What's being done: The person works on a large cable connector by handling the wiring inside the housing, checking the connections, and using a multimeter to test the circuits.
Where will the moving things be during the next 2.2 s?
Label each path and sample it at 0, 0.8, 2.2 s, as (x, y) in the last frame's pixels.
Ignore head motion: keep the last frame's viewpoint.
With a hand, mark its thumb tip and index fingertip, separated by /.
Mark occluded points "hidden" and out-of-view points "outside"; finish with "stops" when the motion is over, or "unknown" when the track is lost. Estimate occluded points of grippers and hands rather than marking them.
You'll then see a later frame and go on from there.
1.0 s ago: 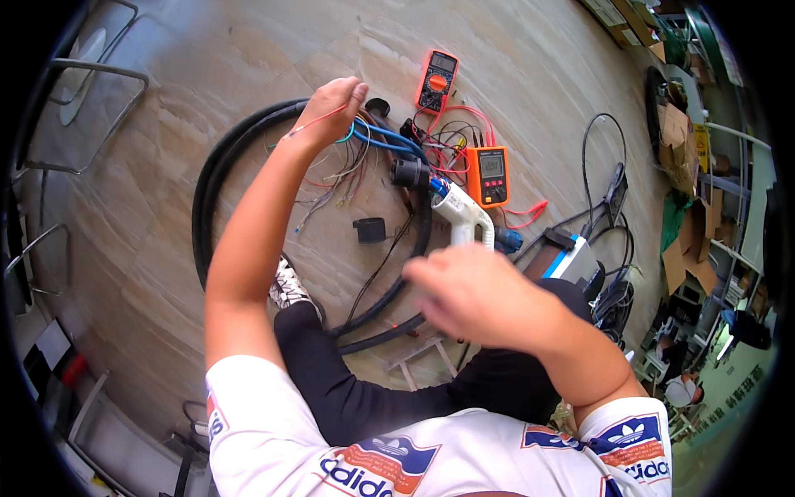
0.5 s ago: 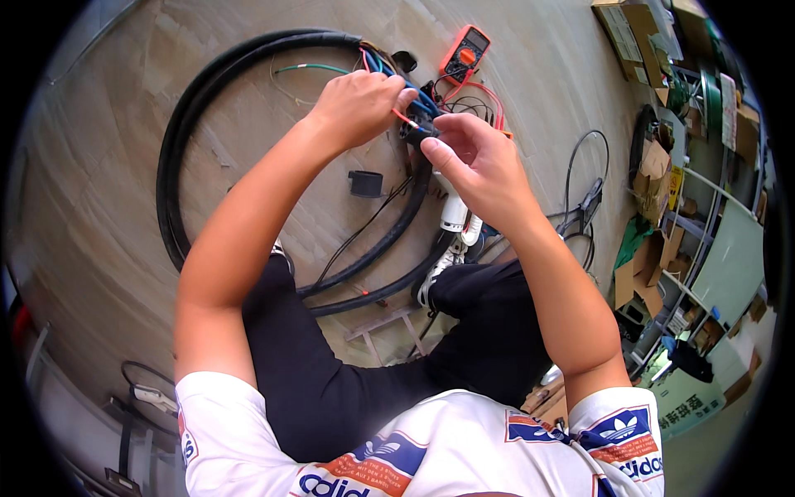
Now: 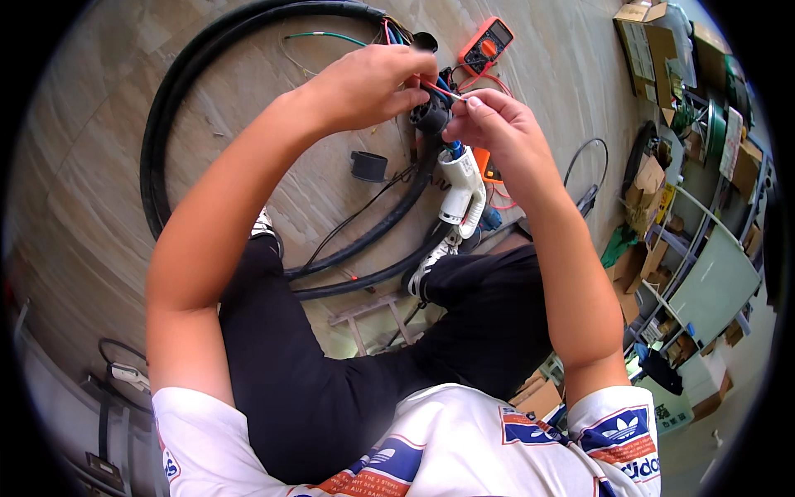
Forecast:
thin red wire: (432, 87) (440, 104) (448, 80)
left hand: (430, 90)/(426, 79) (430, 106)/(429, 98) (300, 44)/(312, 6)
right hand: (468, 100)/(452, 110) (454, 113)/(442, 121) (494, 141)/(493, 140)

